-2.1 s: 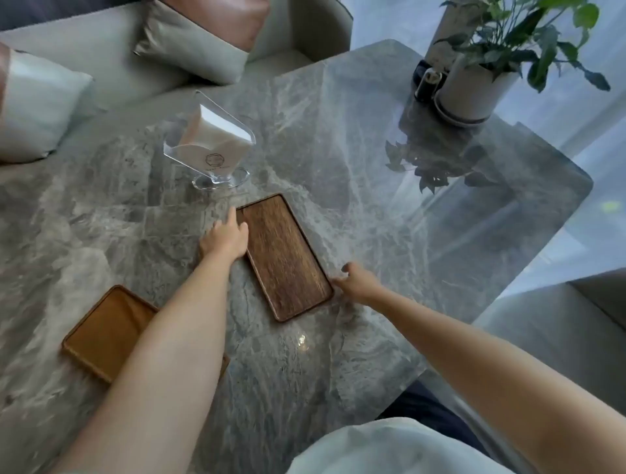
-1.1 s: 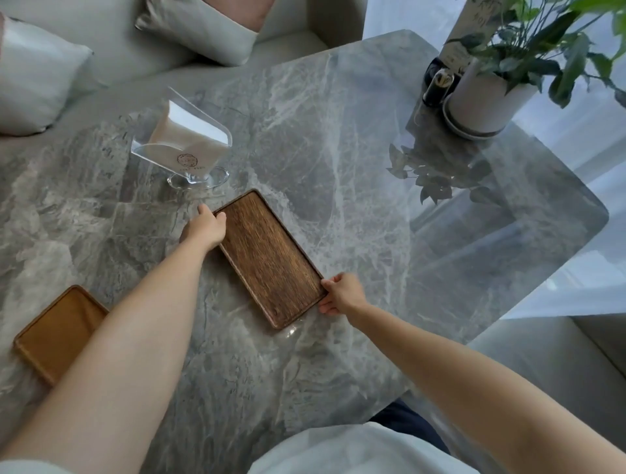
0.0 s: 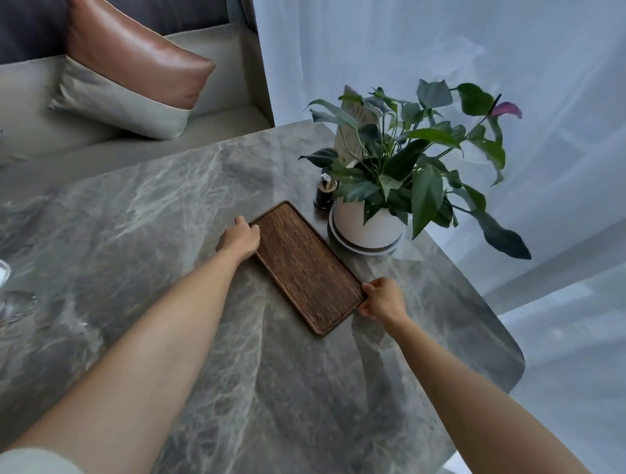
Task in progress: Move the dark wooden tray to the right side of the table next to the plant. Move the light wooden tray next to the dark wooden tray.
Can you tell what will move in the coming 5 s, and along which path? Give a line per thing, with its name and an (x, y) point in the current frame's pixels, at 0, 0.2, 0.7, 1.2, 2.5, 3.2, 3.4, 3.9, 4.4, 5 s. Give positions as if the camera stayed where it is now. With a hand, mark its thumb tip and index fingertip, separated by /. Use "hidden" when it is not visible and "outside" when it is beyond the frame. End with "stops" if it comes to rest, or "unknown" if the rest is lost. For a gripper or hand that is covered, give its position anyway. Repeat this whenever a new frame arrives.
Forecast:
dark wooden tray: (306, 268) (311, 263) (318, 259) (311, 254) stops
light wooden tray: outside outside outside outside outside outside outside outside outside (222, 307)
left hand: (252, 225)/(238, 226) (260, 219)/(245, 220) (274, 217)/(258, 215) (231, 240)/(218, 211) outside outside outside outside outside (177, 255)/(156, 249)
right hand: (365, 283)/(360, 298) (367, 277)/(362, 293) (371, 279)/(369, 290) (337, 268)/(355, 254) outside outside outside outside (76, 432)/(57, 461) (294, 328)/(290, 344)

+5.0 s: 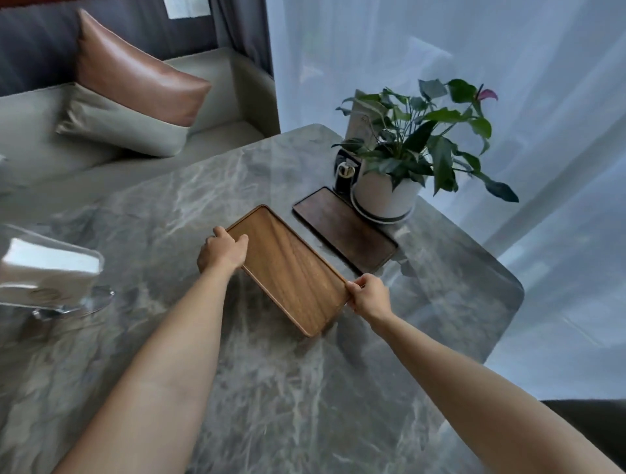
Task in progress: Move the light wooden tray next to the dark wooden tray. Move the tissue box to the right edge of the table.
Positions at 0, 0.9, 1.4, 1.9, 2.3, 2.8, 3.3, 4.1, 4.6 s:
light wooden tray: (289, 270) (306, 257) (298, 254) stops
clear acrylic tissue holder: (49, 274) (49, 274) (49, 274) (49, 274) (49, 274) (52, 275) (68, 292) (301, 260) (470, 255)
left hand: (240, 235)/(216, 234) (268, 232)/(246, 228) (247, 227)/(230, 204) (61, 224)/(22, 180) outside (16, 296)/outside (35, 309)/(7, 276) (284, 273)/(259, 224) (461, 262)/(445, 217)
right hand: (349, 280)/(350, 289) (362, 269)/(361, 269) (353, 255)/(361, 260) (166, 238)/(192, 189) (35, 285)/(55, 214) (67, 287)/(83, 234) (87, 297)/(107, 266) (326, 280)/(345, 248) (500, 278)/(519, 255)

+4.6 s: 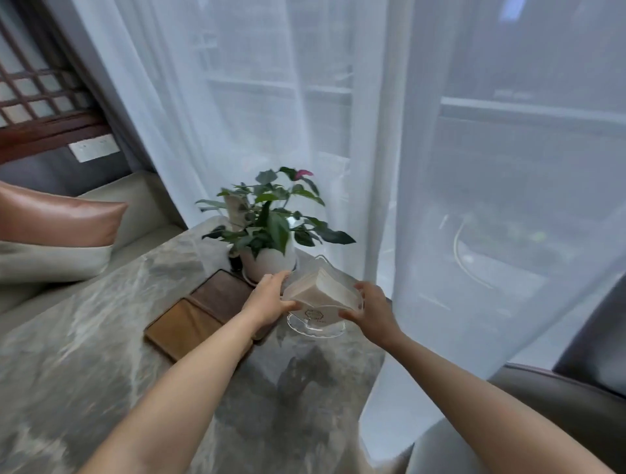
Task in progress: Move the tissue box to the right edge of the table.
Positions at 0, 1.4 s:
clear acrylic tissue holder: (319, 297) (361, 283)
left hand: (303, 306)/(289, 273) (347, 279)/(333, 247)
right hand: (336, 310)/(352, 286) (380, 288)/(396, 274)

